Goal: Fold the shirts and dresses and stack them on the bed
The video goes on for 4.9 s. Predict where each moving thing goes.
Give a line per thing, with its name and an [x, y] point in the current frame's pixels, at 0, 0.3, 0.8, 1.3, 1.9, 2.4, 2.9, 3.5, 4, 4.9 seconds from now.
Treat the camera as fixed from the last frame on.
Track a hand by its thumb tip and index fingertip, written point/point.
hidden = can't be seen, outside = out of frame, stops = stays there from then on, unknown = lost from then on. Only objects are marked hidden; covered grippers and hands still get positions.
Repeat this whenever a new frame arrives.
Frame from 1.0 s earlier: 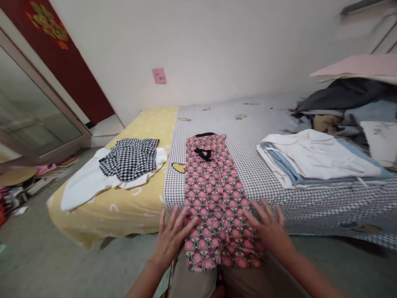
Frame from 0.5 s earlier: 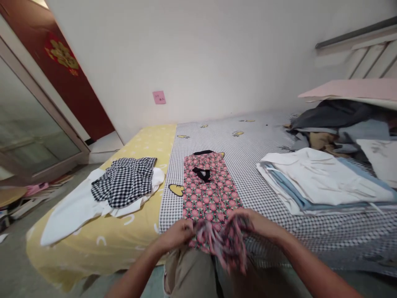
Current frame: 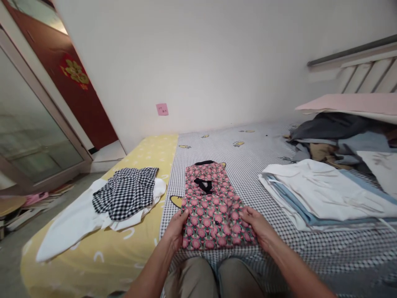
pink floral shirt with black collar: [214, 209] [213, 206] [212, 206] [210, 206] [210, 206] [210, 202] [213, 199] [212, 203] [214, 204] [206, 203]
left hand: [191, 208]/[193, 207] [193, 208]/[193, 207] [193, 208]/[195, 208] [185, 209]/[195, 211] [177, 210]/[175, 198] [207, 220]/[210, 206] [217, 244]/[218, 219] [188, 236]/[195, 221] [190, 226]/[191, 224] [185, 177]/[189, 183]
right hand: [237, 211]/[235, 210] [235, 207]/[235, 204] [234, 195]/[234, 183] [216, 220]/[211, 207] [215, 218]/[211, 205] [215, 218]/[211, 203] [222, 232]/[217, 209] [249, 234]/[237, 223] [249, 225]/[243, 220] [219, 179]/[217, 177]

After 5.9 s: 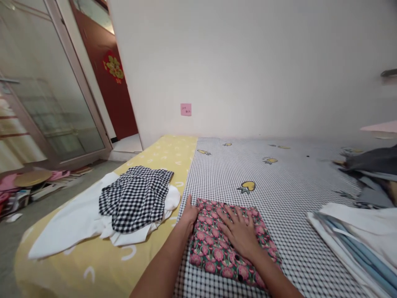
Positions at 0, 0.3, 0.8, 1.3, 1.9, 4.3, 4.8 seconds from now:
pink floral shirt with black collar: [230, 242] [234, 243] [236, 243] [235, 245] [236, 244] [252, 230] [255, 246]
left hand: [204, 204]/[189, 196] [219, 207]/[222, 194] [217, 221]/[213, 207] [216, 220]/[212, 207] [220, 221]/[214, 207] unknown
right hand: [220, 226]/[217, 211] [222, 225]/[218, 211] [251, 234]/[249, 218] [251, 234]/[249, 217] [252, 233]/[250, 218] [261, 243]/[255, 235] [298, 280]/[290, 269]

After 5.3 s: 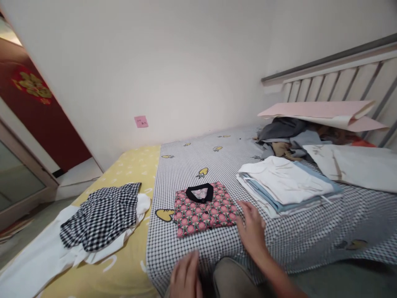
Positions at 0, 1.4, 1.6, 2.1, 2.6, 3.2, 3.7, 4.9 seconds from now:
left hand: [196, 257]/[199, 237] [200, 220]/[202, 209] [194, 212]/[198, 213] [194, 206]/[200, 199] [197, 207]/[197, 205] [184, 202]/[179, 194] [198, 204]/[196, 194] [183, 239]/[185, 224]
right hand: [237, 215]/[235, 201] [211, 208]/[210, 198] [211, 208]/[210, 198] [212, 208]/[210, 198] [212, 208]/[210, 198] [211, 207]/[210, 195] [210, 206]/[209, 196] [236, 239]/[227, 229]

